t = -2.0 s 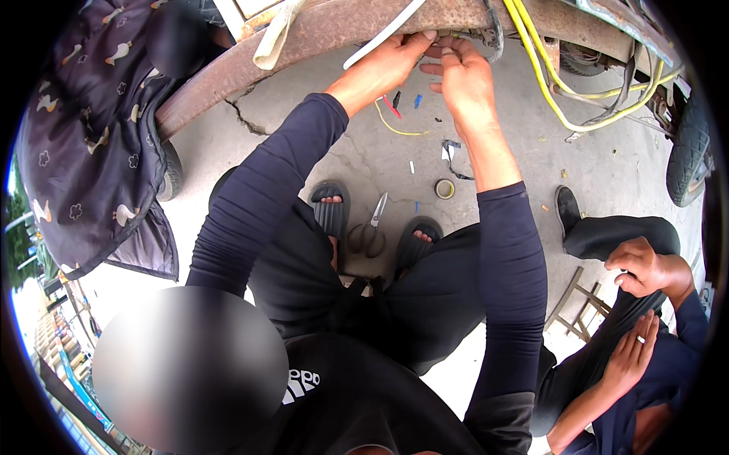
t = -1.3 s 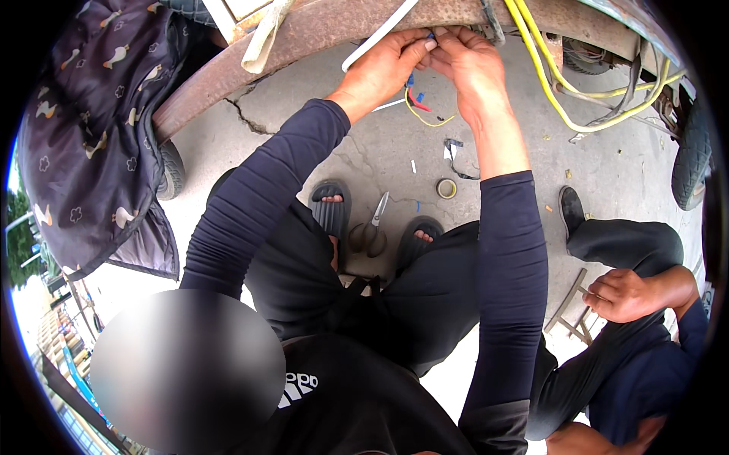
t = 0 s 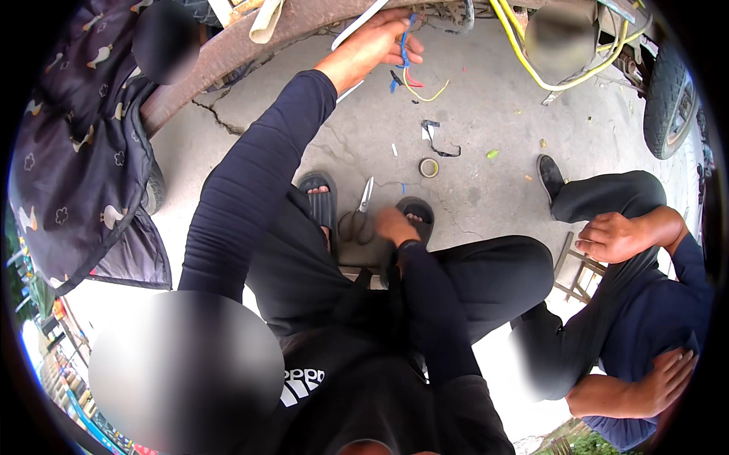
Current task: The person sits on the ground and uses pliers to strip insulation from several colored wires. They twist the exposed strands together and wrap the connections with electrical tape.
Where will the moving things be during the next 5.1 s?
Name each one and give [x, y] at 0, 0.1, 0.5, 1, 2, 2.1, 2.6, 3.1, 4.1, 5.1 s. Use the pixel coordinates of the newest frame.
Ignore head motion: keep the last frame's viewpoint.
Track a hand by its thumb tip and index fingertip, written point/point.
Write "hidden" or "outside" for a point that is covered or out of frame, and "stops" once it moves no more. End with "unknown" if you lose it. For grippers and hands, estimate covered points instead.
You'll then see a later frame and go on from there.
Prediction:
metal scissors: [360, 215] [360, 215] [363, 206] [365, 208] [452, 88] [451, 87] [438, 65] [444, 82] [427, 132] [362, 208]
blue-taped bundle of red and yellow wires: [406, 68] [407, 68] [414, 71] [397, 81] [398, 79] [397, 82] [398, 83] [388, 92] [336, 120] [378, 71]
short taped wire end: hidden hidden hidden hidden hidden hidden hidden hidden [409, 44] [420, 17]
left hand: [410, 19]/[415, 23] [416, 15]/[419, 24] [417, 19]/[420, 23] [398, 35]/[406, 38] [413, 39]/[416, 48] [414, 39]/[418, 48] [420, 43]/[419, 51] [416, 55]/[415, 62] [381, 112]/[372, 108] [427, 8]/[439, 25]
right hand: [377, 220]/[381, 220] [357, 231]/[359, 228] [349, 224]/[353, 220] [348, 232]/[352, 222] [453, 102]/[459, 84] [451, 97]/[457, 78] [447, 83]/[451, 62] [440, 109]/[448, 92] [428, 176]/[438, 166] [437, 8]/[424, 17]

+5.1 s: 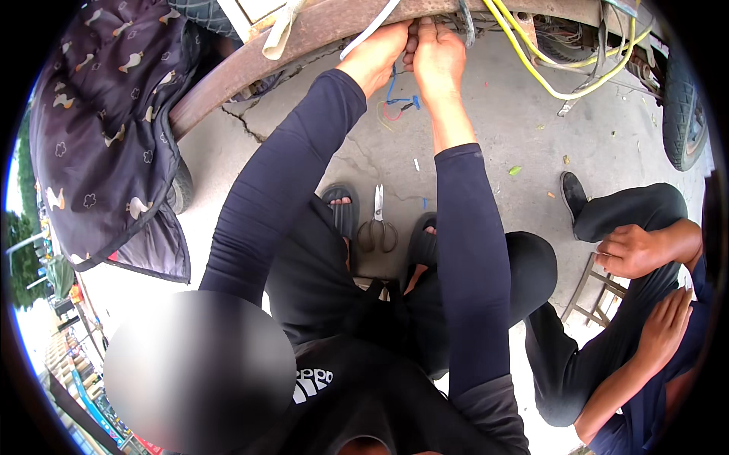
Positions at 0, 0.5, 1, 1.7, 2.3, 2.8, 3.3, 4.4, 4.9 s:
metal scissors: [377, 224] [377, 224] [377, 224] [377, 224] [377, 197] [377, 197] [410, 171] [433, 62] [425, 60]
short taped wire end: [412, 28] [426, 31] [424, 27] [435, 25] [423, 18] [412, 20] [411, 24] [424, 26] [423, 24]
left hand: [415, 19]/[427, 34] [424, 9]/[429, 31] [429, 5]/[448, 23] [434, 10]/[447, 18] [425, 21]/[437, 24] [412, 23]/[420, 18] [405, 31]/[407, 24] [421, 33]/[431, 32] [418, 32]/[430, 35]
right hand: [424, 18]/[414, 28] [437, 13]/[424, 26] [437, 12]/[422, 23] [405, 73]/[394, 87] [371, 217]/[372, 215] [370, 216]/[375, 211] [378, 206]/[403, 185] [421, 88]/[447, 71] [412, 83]/[438, 70]

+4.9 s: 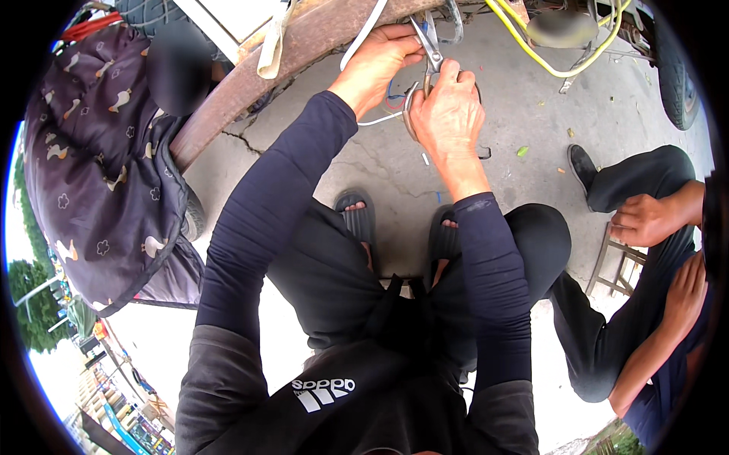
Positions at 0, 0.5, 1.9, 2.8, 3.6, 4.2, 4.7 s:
metal scissors: [433, 66] [432, 69] [422, 66] [409, 209] [410, 231] stops
short taped wire end: [424, 27] [421, 29] [413, 35] [403, 44] [410, 43] [409, 35] [418, 32]
left hand: [423, 38]/[435, 39] [424, 37]/[433, 31] [411, 35]/[417, 31] [397, 32]/[409, 34] [399, 35]/[409, 35] [401, 28]/[411, 30] [420, 31]/[420, 32]
right hand: [422, 91]/[446, 74] [421, 93]/[445, 80] [406, 86]/[431, 76] [395, 218]/[402, 210] [422, 89]/[429, 80] [412, 26]/[407, 25] [421, 26]/[413, 29]

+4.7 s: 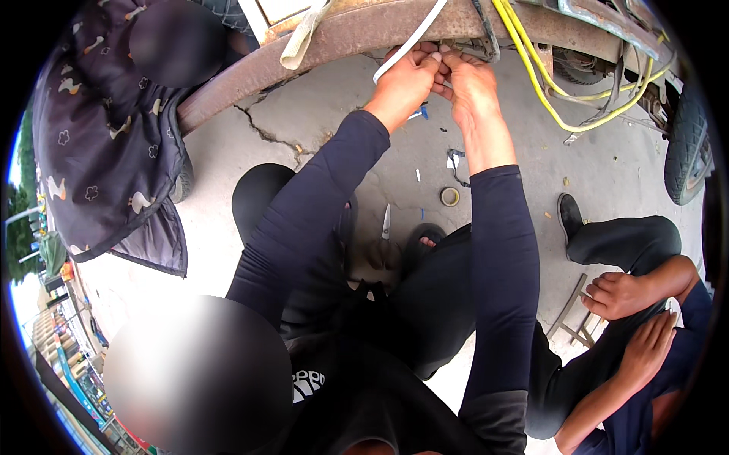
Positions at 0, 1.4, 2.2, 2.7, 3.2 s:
short taped wire end: [439, 52] [451, 39] [457, 50] [446, 46] [442, 43]
left hand: [441, 53]/[441, 53] [448, 43]/[443, 54] [460, 59]/[455, 52] [448, 54]/[439, 47] [441, 51]/[433, 47]
right hand: [443, 47]/[435, 49] [455, 108]/[452, 109] [470, 60]/[457, 49] [453, 46]/[447, 42] [447, 48]/[444, 41]

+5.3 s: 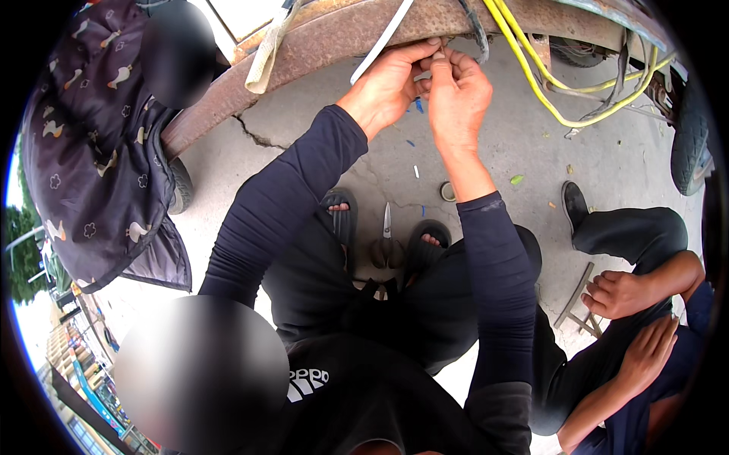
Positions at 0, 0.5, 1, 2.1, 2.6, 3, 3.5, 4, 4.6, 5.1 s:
blue-taped bundle of red and yellow wires: [418, 105] [418, 105] [418, 105] [418, 105] [418, 105] [397, 108] [379, 129] [378, 130] [366, 131] [361, 124]
left hand: [432, 42]/[442, 46] [420, 41]/[432, 48] [447, 56]/[449, 73] [407, 286]/[416, 280] [402, 141]/[387, 117] [395, 76]/[397, 72] [382, 98]/[390, 96] [370, 105]/[377, 97] [355, 114]/[359, 96] [346, 96]/[357, 93]
right hand: [436, 55]/[432, 58] [396, 91]/[387, 97] [472, 160]/[472, 152] [474, 261]/[475, 246] [427, 84]/[434, 79] [437, 61]/[442, 62] [427, 83]/[425, 81] [412, 113]/[416, 111] [357, 104]/[361, 102] [367, 102]/[354, 105]

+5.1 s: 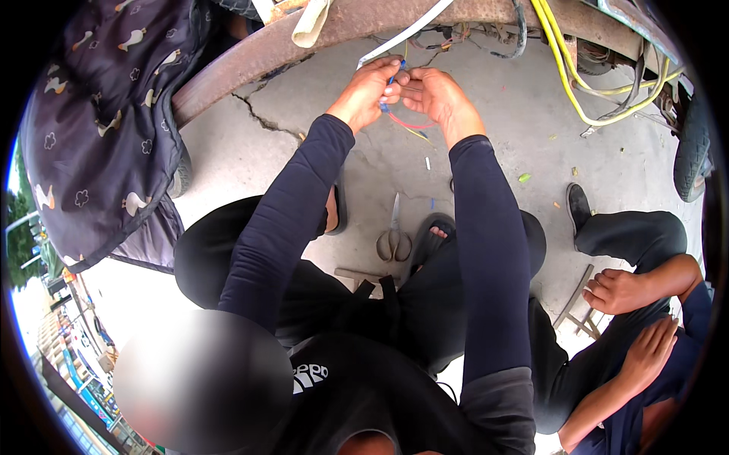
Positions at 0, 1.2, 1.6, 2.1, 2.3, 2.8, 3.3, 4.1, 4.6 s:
blue-taped bundle of red and yellow wires: [386, 105] [370, 98] [395, 96] [391, 102] [402, 97] [389, 131] [391, 88] [412, 105] [432, 114]
left hand: [396, 61]/[405, 61] [389, 65]/[398, 74] [407, 76]/[400, 70] [406, 74]/[413, 82] [415, 74]/[418, 75] [405, 87]/[379, 61] [412, 87]/[387, 61] [419, 75]/[426, 82] [433, 74]/[430, 78]
right hand: [412, 72]/[398, 75] [399, 68]/[393, 75] [408, 60]/[411, 53] [418, 71]/[417, 70] [421, 79]/[418, 80] [398, 75]/[401, 62] [408, 81]/[409, 74] [429, 63]/[425, 65] [433, 75]/[430, 76]

